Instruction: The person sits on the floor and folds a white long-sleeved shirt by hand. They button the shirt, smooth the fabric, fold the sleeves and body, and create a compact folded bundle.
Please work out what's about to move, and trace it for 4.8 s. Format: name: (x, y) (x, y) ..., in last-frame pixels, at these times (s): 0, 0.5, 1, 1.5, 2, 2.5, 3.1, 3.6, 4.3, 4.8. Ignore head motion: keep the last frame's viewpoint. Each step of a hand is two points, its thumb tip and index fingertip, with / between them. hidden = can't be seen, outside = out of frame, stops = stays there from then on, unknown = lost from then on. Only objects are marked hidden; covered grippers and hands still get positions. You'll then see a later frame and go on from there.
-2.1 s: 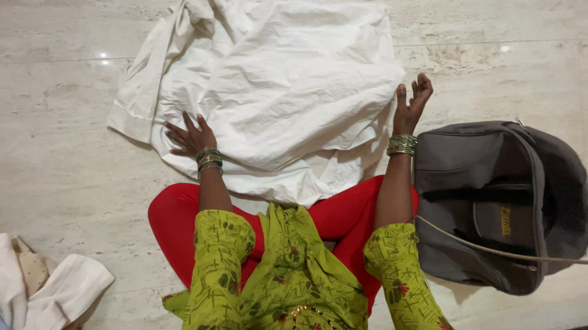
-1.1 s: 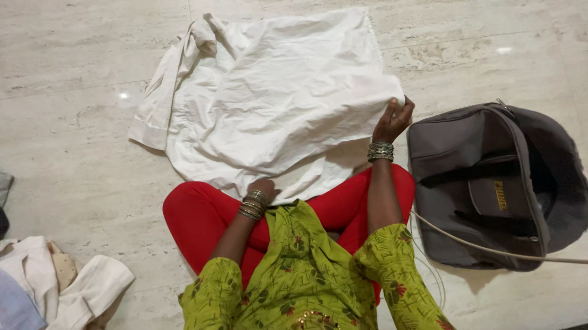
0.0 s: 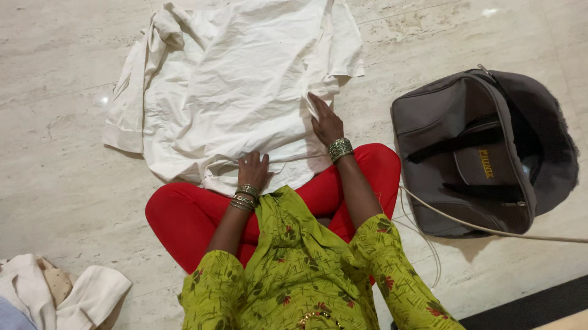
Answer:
white long-sleeved shirt: (248, 94) (248, 90) (250, 90) (249, 88) (249, 85) (255, 88) (257, 90) (253, 84) (253, 79) (244, 71)
left hand: (271, 174)/(265, 157) (238, 164)/(245, 146) (243, 170)/(246, 154) (256, 168)/(255, 170) (267, 159)/(269, 154) (269, 164)/(271, 164) (275, 163)/(274, 164) (231, 127)/(231, 125) (190, 98)/(181, 93) (187, 81)/(170, 65)
right hand: (314, 118)/(310, 92) (362, 87)/(362, 100) (382, 70)/(386, 81) (360, 66)/(371, 66) (364, 69)/(372, 64) (367, 68)/(377, 62) (365, 73)/(370, 71) (370, 62)/(377, 61) (309, 57)/(322, 42) (285, 53)/(299, 33)

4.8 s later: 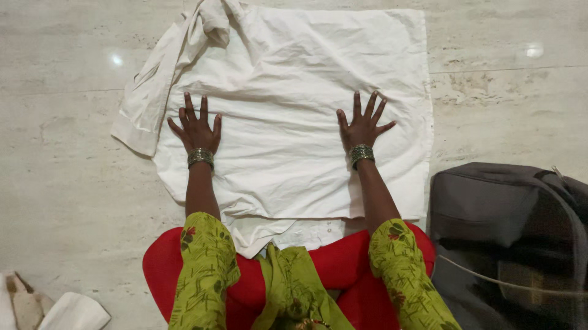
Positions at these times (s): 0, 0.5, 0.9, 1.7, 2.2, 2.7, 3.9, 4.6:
white long-sleeved shirt: (287, 119) (289, 114) (290, 113) (288, 110) (287, 108) (286, 101) (281, 108) (283, 103)
left hand: (220, 116)/(204, 95) (223, 124)/(198, 104) (215, 127)/(200, 109) (205, 150)/(189, 136) (205, 150)/(188, 135) (196, 148)/(180, 133) (214, 145)/(198, 133) (253, 169)/(235, 150)
right hand: (338, 111)/(357, 91) (338, 103)/(356, 84) (339, 101)/(358, 81) (235, 165)/(244, 141) (319, 149)/(340, 135) (315, 145)/(336, 131) (335, 150)/(359, 140) (280, 209)/(283, 202)

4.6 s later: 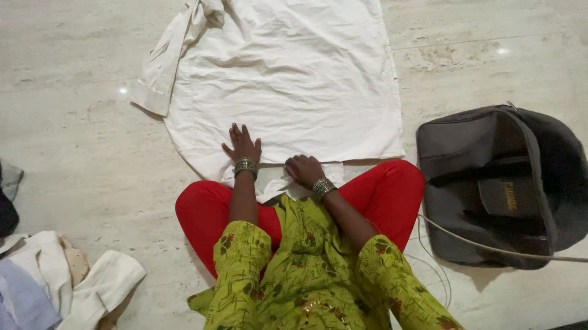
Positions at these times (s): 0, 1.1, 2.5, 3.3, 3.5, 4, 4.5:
white long-sleeved shirt: (280, 75) (298, 88) (306, 80) (301, 81) (297, 88) (301, 81) (296, 88)
left hand: (259, 141)/(242, 125) (279, 177)/(276, 159) (279, 146)/(273, 151) (179, 79)/(180, 82) (152, 16)/(152, 21) (231, 33)/(234, 26) (216, 14)/(211, 2)
right hand: (286, 170)/(289, 165) (488, 192)/(487, 189) (312, 141)/(313, 131) (306, 131)/(308, 119) stops

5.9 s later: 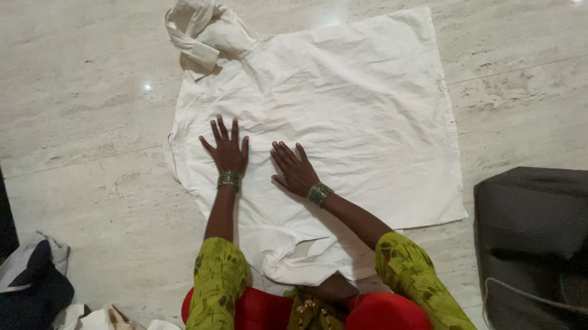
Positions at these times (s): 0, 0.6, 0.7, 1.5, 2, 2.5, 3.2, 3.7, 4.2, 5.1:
left hand: (248, 138)/(236, 119) (268, 148)/(259, 129) (268, 148)/(258, 129) (268, 152)/(260, 133) (267, 151)/(259, 132) (262, 135)/(251, 123) (259, 138)/(248, 119) (257, 136)/(246, 117) (261, 138)/(244, 125) (264, 185)/(252, 169)
right hand: (273, 177)/(273, 151) (358, 127)/(373, 106) (385, 118)/(404, 98) (269, 151)/(269, 126) (367, 94)/(384, 72) (317, 110)/(324, 86) (408, 82)/(431, 66) (301, 160)/(305, 135) (411, 129)/(434, 115) (417, 152)/(440, 136)

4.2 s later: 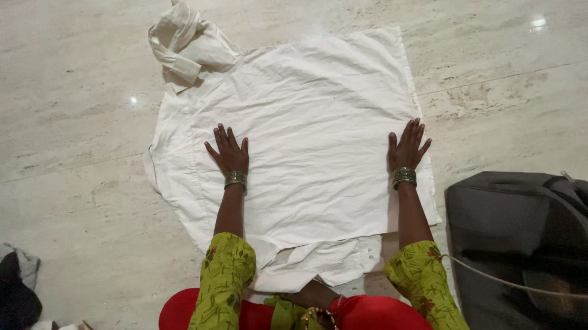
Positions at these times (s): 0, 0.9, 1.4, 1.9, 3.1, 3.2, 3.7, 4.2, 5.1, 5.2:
white long-sleeved shirt: (289, 147) (296, 133) (297, 133) (296, 135) (296, 145) (296, 146) (295, 142) (295, 139) stops
left hand: (245, 138)/(228, 125) (248, 184)/(235, 169) (315, 193)/(305, 172) (260, 197)/(243, 181) (248, 197)/(230, 183) (246, 196)/(227, 183) (302, 198)/(292, 179) (249, 196)/(232, 182) (300, 186)/(291, 166) (289, 186)/(279, 167)
right hand: (390, 132)/(412, 120) (396, 154)/(417, 140) (315, 188)/(321, 167) (379, 174)/(397, 155) (376, 178)/(396, 161) (383, 174)/(406, 159) (316, 195)/(326, 172) (369, 176)/(388, 159) (337, 172)/(349, 151) (358, 167)/(373, 147)

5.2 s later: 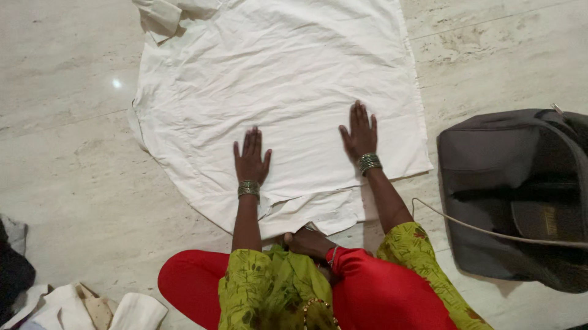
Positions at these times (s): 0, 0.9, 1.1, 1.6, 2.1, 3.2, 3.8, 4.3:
white long-sleeved shirt: (277, 99) (278, 97) (278, 96) (275, 99) (276, 105) (276, 102) (267, 77) (270, 75)
left hand: (270, 150)/(258, 130) (281, 156)/(270, 136) (245, 157)/(229, 142) (260, 174)/(249, 155) (226, 180)/(213, 165) (221, 213)/(219, 209) (166, 138)/(166, 135) (186, 141)/(188, 136)
right hand: (340, 125)/(354, 103) (340, 144)/(356, 121) (372, 135)/(395, 116) (335, 154)/(355, 131) (387, 141)/(411, 126) (408, 157)/(417, 153) (417, 84)/(418, 80) (371, 97)/(378, 85)

